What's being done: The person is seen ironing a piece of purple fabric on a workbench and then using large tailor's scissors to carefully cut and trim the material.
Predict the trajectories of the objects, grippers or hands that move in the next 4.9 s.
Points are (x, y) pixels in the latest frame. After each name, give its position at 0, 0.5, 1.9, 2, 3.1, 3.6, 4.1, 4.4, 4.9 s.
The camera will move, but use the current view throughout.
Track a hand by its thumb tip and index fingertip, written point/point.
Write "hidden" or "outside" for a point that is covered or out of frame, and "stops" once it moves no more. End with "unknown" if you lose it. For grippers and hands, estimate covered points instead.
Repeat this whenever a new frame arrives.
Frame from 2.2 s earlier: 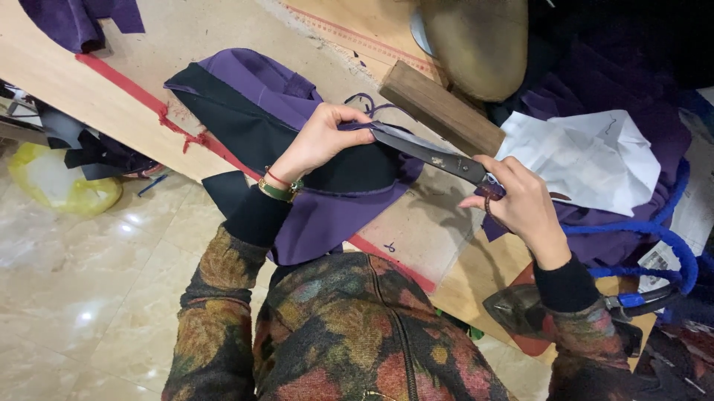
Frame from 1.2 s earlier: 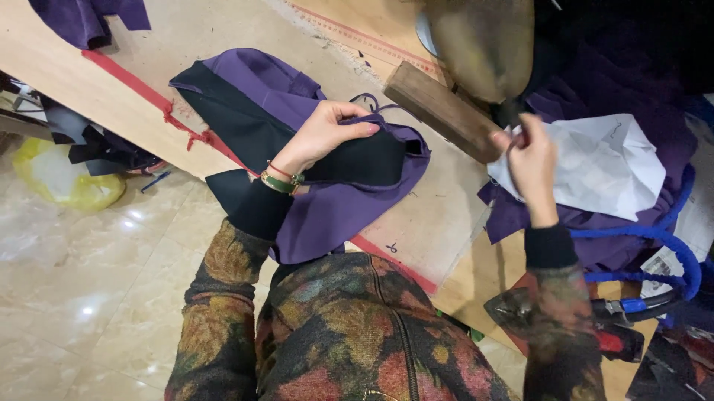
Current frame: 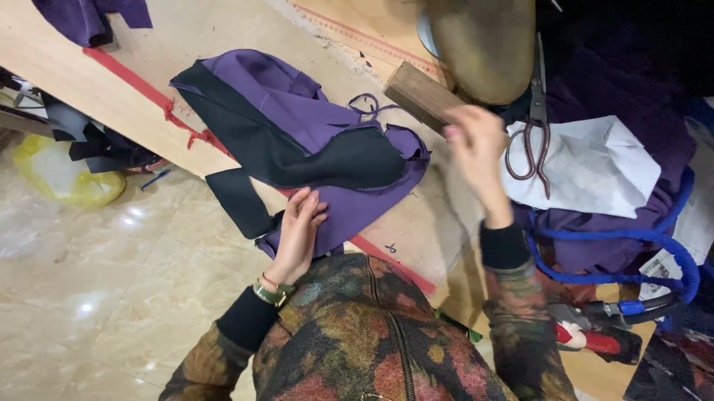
large tailor's scissors: (538, 116) (538, 116) (467, 173) (449, 174) (434, 175) (446, 178) stops
purple and black garment piece: (307, 150) (305, 146) (330, 128) stops
left hand: (316, 196)/(309, 190) (349, 171)/(349, 164) (427, 141)/(402, 121) (427, 143)/(402, 122) (426, 144)/(400, 124) (415, 131)/(400, 117) (406, 140)/(398, 130) (401, 141)/(398, 132) (400, 138)/(401, 131)
right hand: (451, 128)/(452, 113) (400, 143)/(402, 147) (478, 210)/(448, 181) (465, 214)/(434, 181) (445, 219)/(419, 183) (416, 218)/(464, 174) (422, 215)/(468, 173) stops

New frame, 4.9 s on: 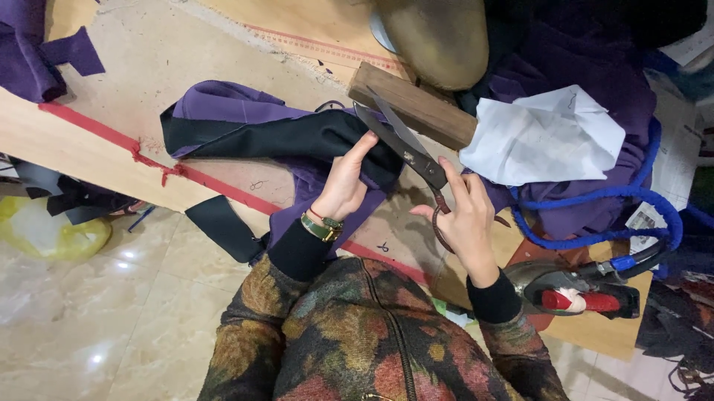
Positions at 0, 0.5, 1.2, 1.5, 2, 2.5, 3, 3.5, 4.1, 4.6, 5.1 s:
large tailor's scissors: (427, 169) (426, 171) (425, 171) (443, 140) (506, 100) (507, 108) stops
left hand: (372, 137)/(374, 130) (373, 133)/(375, 128) (375, 130)/(379, 127) (377, 129)/(376, 128) (379, 129)/(377, 128) (376, 132)/(383, 133) (395, 147)/(385, 136) (392, 151)/(379, 130) stops
right hand: (409, 211)/(444, 160) (409, 215)/(439, 161) (410, 214)/(439, 161) (431, 184)/(459, 143) (491, 126)/(517, 100) (395, 144)/(391, 133) (405, 150)/(406, 139) (402, 147)/(400, 143) (395, 155)/(401, 154) stops

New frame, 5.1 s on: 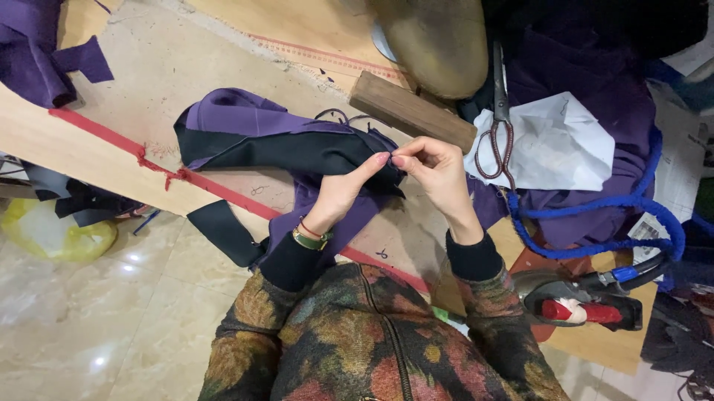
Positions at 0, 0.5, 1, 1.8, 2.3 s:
purple and black garment piece: (301, 154) (301, 154) (301, 157) (350, 178) (363, 181)
left hand: (385, 158)/(375, 137) (384, 158)/(375, 143) (392, 193)/(396, 181) (361, 144)/(371, 131) (374, 152)/(391, 146)
right hand: (391, 159)/(394, 154) (387, 158)/(387, 154) (398, 163)/(390, 148) (408, 211)/(377, 211) (402, 149)/(397, 142)

